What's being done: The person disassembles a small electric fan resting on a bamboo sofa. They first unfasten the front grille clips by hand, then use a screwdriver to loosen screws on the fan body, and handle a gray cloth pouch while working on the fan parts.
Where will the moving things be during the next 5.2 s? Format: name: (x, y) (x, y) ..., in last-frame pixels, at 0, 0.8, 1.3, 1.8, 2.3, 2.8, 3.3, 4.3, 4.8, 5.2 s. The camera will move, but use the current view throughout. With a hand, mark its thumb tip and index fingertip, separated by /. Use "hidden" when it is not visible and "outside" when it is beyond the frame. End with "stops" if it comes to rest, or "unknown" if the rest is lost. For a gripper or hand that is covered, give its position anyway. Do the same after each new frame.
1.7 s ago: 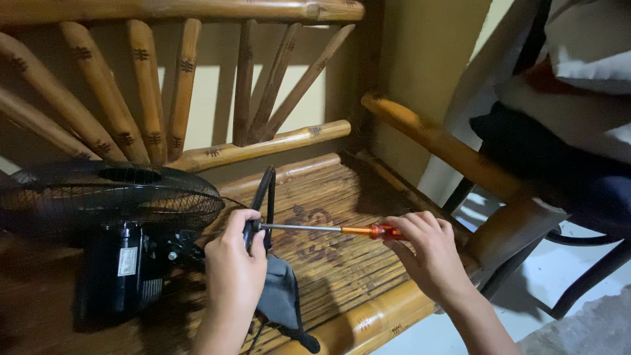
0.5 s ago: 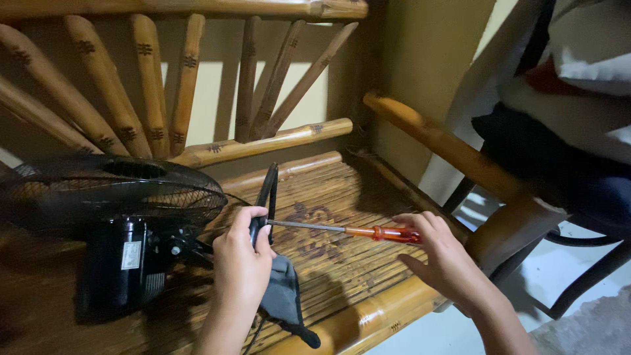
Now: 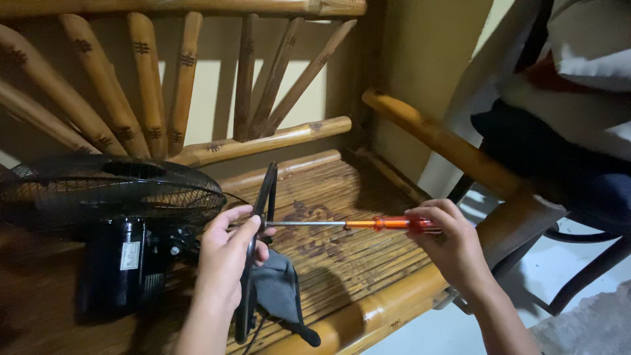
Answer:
left hand: (256, 218)/(254, 208) (220, 204)/(250, 200) (253, 219)/(261, 212) (228, 208)/(259, 210) (242, 211)/(260, 211) (250, 217)/(257, 214) (235, 211)/(248, 208) stops
right hand: (409, 234)/(407, 215) (406, 236)/(408, 222) (413, 241)/(417, 221) (419, 215)/(410, 221) (423, 221)/(421, 214) (423, 231)/(424, 210) (427, 218)/(420, 215) (425, 225)/(417, 215) (425, 226)/(425, 207) (424, 226)/(421, 215)

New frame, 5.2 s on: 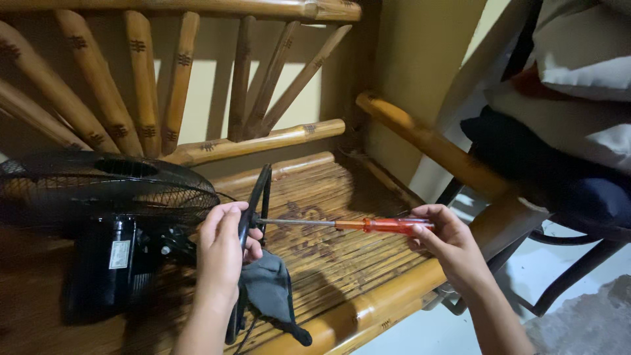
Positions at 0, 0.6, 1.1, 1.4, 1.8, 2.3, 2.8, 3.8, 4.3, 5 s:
red-handled screwdriver: (347, 225) (348, 223) (349, 224) (349, 227) (350, 225) (347, 227) (348, 228) (332, 227) stops
small black electric fan: (131, 225) (130, 224) (131, 225) (133, 224) (134, 224) (134, 222) (134, 223) (98, 232) (87, 237) (90, 235)
left hand: (234, 209)/(249, 207) (235, 209)/(250, 207) (240, 210)/(250, 207) (250, 212)/(262, 210) (239, 211)/(249, 207) (244, 213)/(250, 210) (246, 213)/(251, 209) (233, 214)/(228, 204) (219, 217)/(220, 207) (207, 215)/(229, 204)
right hand: (417, 224)/(414, 214) (419, 221)/(416, 214) (421, 220)/(416, 214) (423, 214)/(411, 218) (420, 227)/(418, 212) (425, 219)/(413, 217) (414, 233)/(411, 214) (390, 236)/(389, 219) (383, 239)/(386, 220) (391, 224)/(383, 225)

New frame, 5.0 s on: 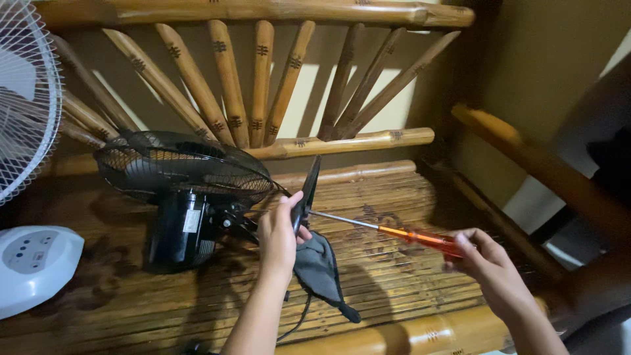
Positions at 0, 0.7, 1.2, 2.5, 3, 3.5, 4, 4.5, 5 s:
red-handled screwdriver: (390, 231) (389, 233) (393, 228) (392, 225) (394, 218) (389, 228) (387, 228) (388, 229) (395, 228)
left hand: (285, 199)/(303, 193) (273, 193)/(301, 191) (282, 195)/(303, 191) (301, 199)/(304, 192) (309, 219)/(308, 202) (309, 217)/(307, 203) (306, 217)/(307, 206) (307, 217)/(308, 206) (304, 200)/(305, 224)
right hand: (459, 239)/(450, 239) (453, 252)/(446, 248) (460, 252)/(459, 240) (459, 237)/(456, 225) (457, 233)/(462, 214) (445, 254)/(455, 229) (446, 247)/(447, 232) (447, 244)/(445, 234) (461, 247)/(462, 229)

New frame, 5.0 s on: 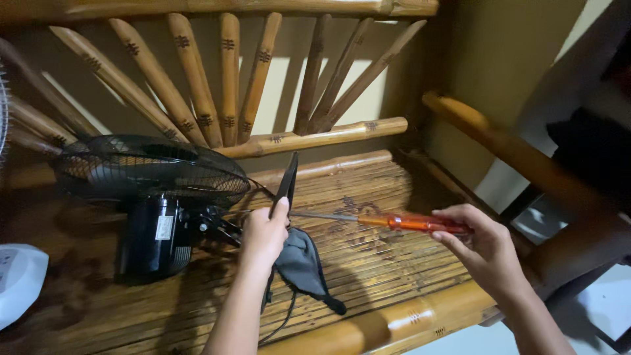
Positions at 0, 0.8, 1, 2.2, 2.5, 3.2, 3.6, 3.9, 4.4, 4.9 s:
left hand: (283, 199)/(286, 223) (290, 217)/(291, 213) stops
right hand: (438, 235)/(437, 218) (434, 227)/(431, 214) (440, 213)/(436, 226) (445, 215)/(435, 216) (438, 221)/(434, 227) (442, 234)/(437, 221) (447, 220)/(435, 209) (434, 225)/(427, 216) (436, 220)/(427, 221) (440, 215)/(427, 220)

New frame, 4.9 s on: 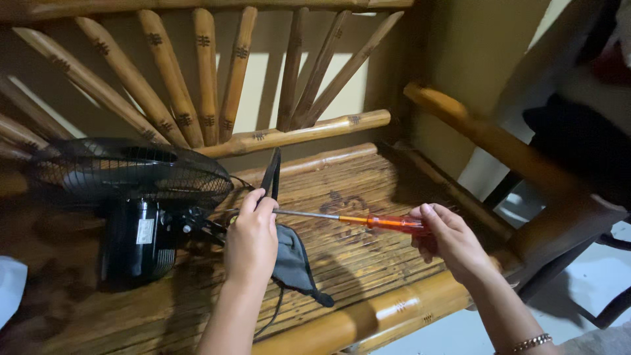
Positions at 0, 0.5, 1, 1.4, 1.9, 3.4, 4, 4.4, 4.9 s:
right hand: (424, 205)/(412, 211) (421, 211)/(411, 213) (421, 219)/(417, 204) (423, 208)/(414, 203) (420, 222)/(417, 205) (421, 220)/(423, 191) (418, 211)/(402, 206) (412, 227)/(407, 211) (422, 225)/(417, 212)

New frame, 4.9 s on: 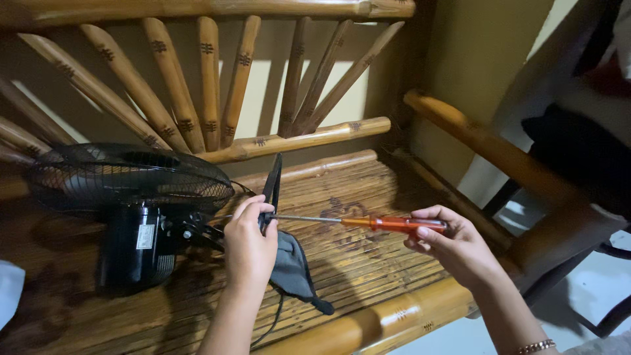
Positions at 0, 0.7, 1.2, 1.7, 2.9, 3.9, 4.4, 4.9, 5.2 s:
right hand: (422, 230)/(417, 217) (429, 232)/(421, 215) (415, 227)/(408, 229) (420, 220)/(414, 219) (423, 220)/(414, 219) (419, 220)/(411, 219) (423, 217)/(413, 216) (419, 219)/(410, 217) (412, 228)/(414, 214)

